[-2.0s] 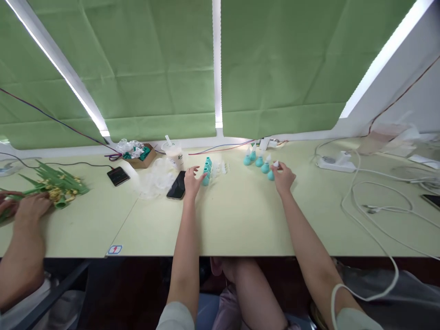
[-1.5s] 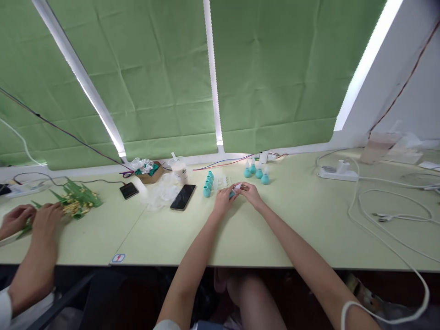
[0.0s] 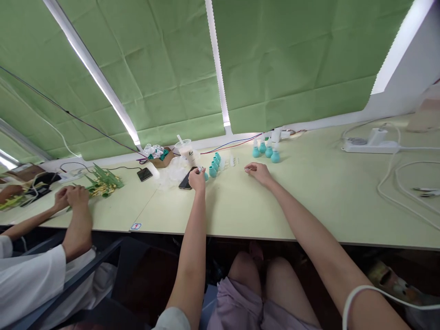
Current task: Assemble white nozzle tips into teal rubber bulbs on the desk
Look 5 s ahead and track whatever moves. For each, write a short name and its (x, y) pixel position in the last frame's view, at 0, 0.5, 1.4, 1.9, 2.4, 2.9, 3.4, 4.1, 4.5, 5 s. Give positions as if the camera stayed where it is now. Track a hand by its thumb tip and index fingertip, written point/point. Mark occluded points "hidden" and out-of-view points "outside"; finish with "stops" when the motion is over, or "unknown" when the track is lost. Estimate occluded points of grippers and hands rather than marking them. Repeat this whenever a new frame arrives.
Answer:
teal rubber bulb: (206, 176) (206, 170) (206, 161) stops
white nozzle tip: (247, 170) (246, 171) (245, 165) (245, 164) (243, 167) (241, 167) (241, 167) stops

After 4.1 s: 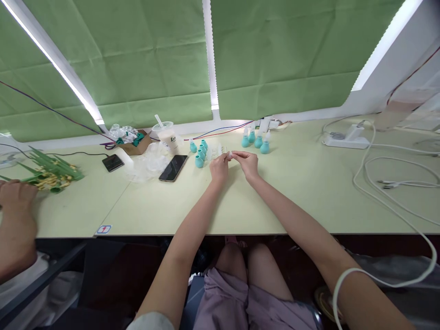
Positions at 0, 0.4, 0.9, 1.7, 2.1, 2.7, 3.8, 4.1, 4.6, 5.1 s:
white nozzle tip: (230, 155) (231, 155) (231, 154) (232, 154) (232, 154) (233, 154) (213, 153) stops
left hand: (228, 156)/(230, 154) (230, 156)/(231, 154) (229, 157)/(232, 153) (229, 156)/(232, 153) (229, 157)/(232, 153) (230, 156)/(231, 152) (214, 153)/(215, 152) stops

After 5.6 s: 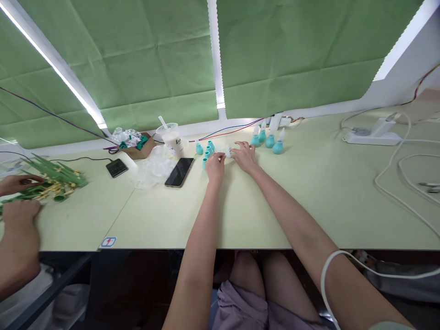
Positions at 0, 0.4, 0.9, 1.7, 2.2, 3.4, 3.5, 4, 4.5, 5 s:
teal rubber bulb: (199, 149) (199, 149) (199, 149) (199, 149) (199, 149) (199, 149) (199, 149) (199, 149) (198, 149) (199, 137)
left hand: (223, 157)/(225, 155) (224, 157)/(225, 155) (224, 157)/(225, 155) (224, 157)/(226, 156) (225, 157)/(227, 156) (212, 151)/(213, 149) (211, 152)/(212, 149) (207, 152)/(207, 148) (195, 144)/(189, 139) (196, 132)/(195, 132)

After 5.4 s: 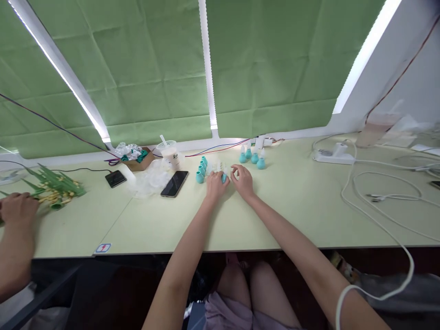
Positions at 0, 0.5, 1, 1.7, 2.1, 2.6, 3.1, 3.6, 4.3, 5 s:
teal rubber bulb: (224, 178) (223, 177) (224, 181) (221, 178) (199, 169) (201, 169) (202, 169) (213, 173) (216, 175) (196, 169)
left hand: (227, 175)/(225, 176) (226, 176)/(225, 177) (227, 182)/(225, 183) (224, 178)/(223, 178) (202, 166)/(201, 167) (204, 166)/(204, 167) (206, 166)/(205, 166) (218, 171)/(215, 167) (220, 175)/(216, 173) (190, 162)/(195, 163)
right hand: (233, 171)/(230, 167) (230, 172)/(227, 170) (229, 175)/(227, 177) (247, 162)/(243, 162) (229, 176)/(228, 177) (217, 170)/(214, 171) (217, 171)/(214, 172) (213, 164)/(214, 163) (218, 170)/(220, 167) (217, 171)/(217, 164)

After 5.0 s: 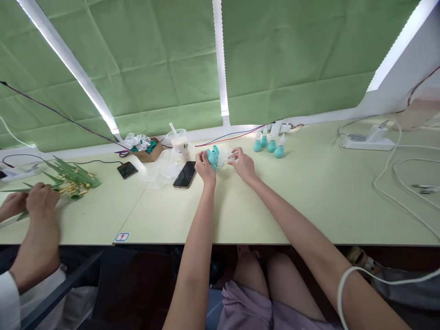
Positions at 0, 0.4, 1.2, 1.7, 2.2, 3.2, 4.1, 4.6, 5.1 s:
teal rubber bulb: (210, 159) (203, 159) (204, 161) (204, 156) (205, 152) stops
teal rubber bulb: (279, 152) (279, 152) (279, 152) (279, 152) (279, 152) (267, 149) (227, 158) (205, 153) (206, 157)
white nozzle tip: (282, 140) (282, 140) (282, 140) (282, 140) (282, 140) (270, 140) (260, 156) (254, 161) (251, 160)
left hand: (203, 151)/(208, 153) (194, 154)/(198, 155) (196, 155)/(199, 157) (202, 149)/(201, 151) (206, 148)/(204, 148) (244, 159)/(242, 152) (232, 154)/(228, 154) (203, 147)/(200, 147) (206, 153)/(202, 148)
right hand: (231, 161)/(231, 153) (222, 165)/(220, 162) (221, 167)/(220, 160) (246, 166)/(239, 165) (247, 163)/(240, 164) (267, 141)/(266, 140) (258, 155)/(259, 152) (253, 160)/(252, 160) (252, 161)/(247, 161)

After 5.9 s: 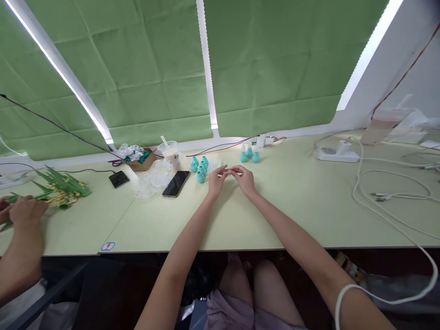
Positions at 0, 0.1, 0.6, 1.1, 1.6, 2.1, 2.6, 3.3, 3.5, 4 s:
white nozzle tip: (228, 171) (229, 172) (229, 172) (229, 171) (229, 171) (230, 172) (214, 169) (217, 170) stops
left hand: (230, 171)/(230, 166) (232, 175)/(229, 169) (228, 174)/(230, 168) (227, 173)/(230, 170) (227, 174)/(230, 171) (227, 174)/(230, 171) (213, 169)/(215, 168) (215, 172)/(219, 171) (217, 172)/(219, 171) (216, 168)/(214, 162)
right hand: (231, 169)/(231, 170) (231, 171)/(231, 171) (231, 171)/(231, 171) (231, 170)/(230, 170) (230, 171)/(232, 170) (231, 171)/(231, 171) (231, 170)/(230, 171) (232, 167)/(230, 166) (222, 174)/(217, 167) (222, 173)/(221, 173)

